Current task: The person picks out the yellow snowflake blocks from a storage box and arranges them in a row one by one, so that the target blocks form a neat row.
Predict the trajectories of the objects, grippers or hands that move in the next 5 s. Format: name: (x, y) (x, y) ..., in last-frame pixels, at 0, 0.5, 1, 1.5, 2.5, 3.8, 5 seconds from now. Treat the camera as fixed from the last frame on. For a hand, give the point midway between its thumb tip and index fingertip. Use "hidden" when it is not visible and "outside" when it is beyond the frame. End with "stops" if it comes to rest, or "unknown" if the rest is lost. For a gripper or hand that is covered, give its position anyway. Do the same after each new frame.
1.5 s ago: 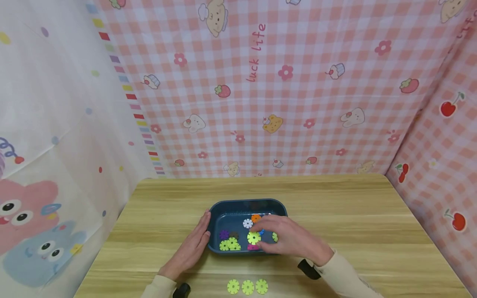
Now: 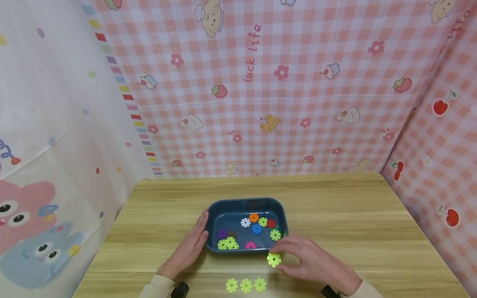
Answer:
yellow snowflake block: (274, 259) (275, 268) (276, 276) (275, 281) (273, 283) stops
right hand: (269, 255) (272, 264) (271, 272) (268, 276) (268, 278) (261, 269) (237, 229)

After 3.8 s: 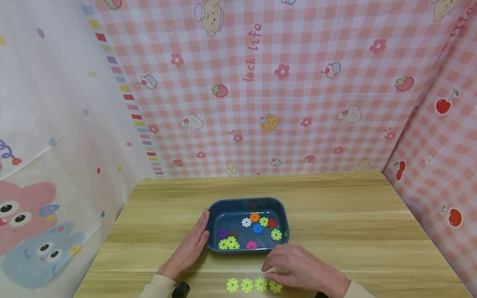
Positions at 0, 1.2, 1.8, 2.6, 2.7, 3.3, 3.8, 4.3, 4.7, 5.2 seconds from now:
yellow snowflake block: (231, 242) (231, 242) (231, 242) (231, 242) (230, 242) (233, 240) (235, 232) (239, 225) (246, 221) (251, 226)
right hand: (262, 269) (237, 229) (229, 228) (228, 238) (229, 238) (229, 238) (232, 231) (236, 224) (243, 222) (248, 226)

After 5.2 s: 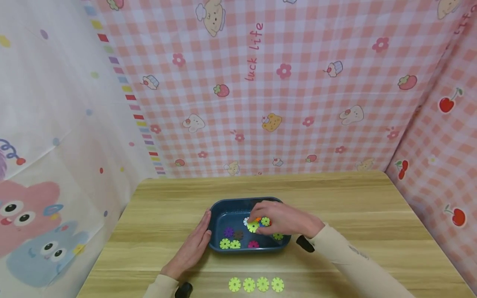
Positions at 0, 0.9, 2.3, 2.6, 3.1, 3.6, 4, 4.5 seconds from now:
yellow snowflake block: (253, 226) (262, 236) (281, 263) (285, 268) (289, 276) (292, 282) stops
right hand: (250, 225) (259, 233) (277, 260) (280, 263) (282, 270) (285, 276) stops

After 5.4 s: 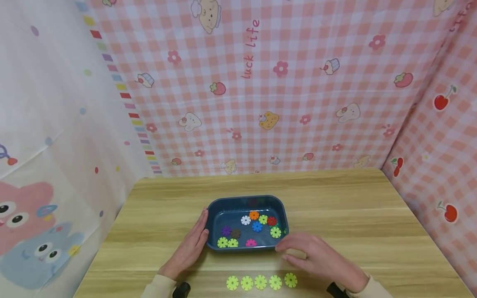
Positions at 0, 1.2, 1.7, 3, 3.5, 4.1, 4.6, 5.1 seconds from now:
yellow snowflake block: (233, 243) (233, 243) (233, 243) (238, 237) (239, 238) (240, 235) (241, 230) (244, 220)
right hand: (275, 250) (237, 225) (230, 231) (235, 230) (236, 235) (237, 234) (236, 226) (238, 215)

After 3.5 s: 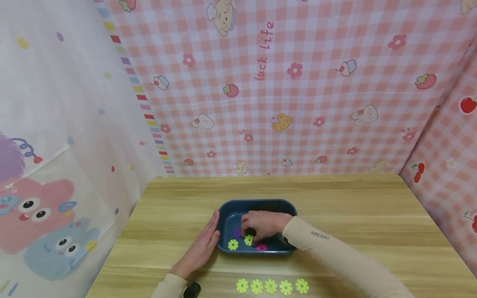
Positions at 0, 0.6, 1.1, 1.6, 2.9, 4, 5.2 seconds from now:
yellow snowflake block: (249, 240) (250, 237) (251, 232) (254, 222) (282, 228) (301, 244) (317, 267)
right hand: (246, 238) (247, 236) (247, 228) (249, 217) (277, 219) (296, 234) (310, 256)

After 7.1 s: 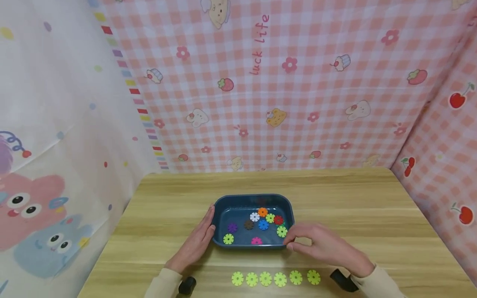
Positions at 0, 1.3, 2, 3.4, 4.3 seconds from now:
yellow snowflake block: (228, 238) (228, 238) (228, 238) (232, 237) (247, 224)
right hand: (281, 242) (229, 224) (227, 230) (230, 235) (242, 220)

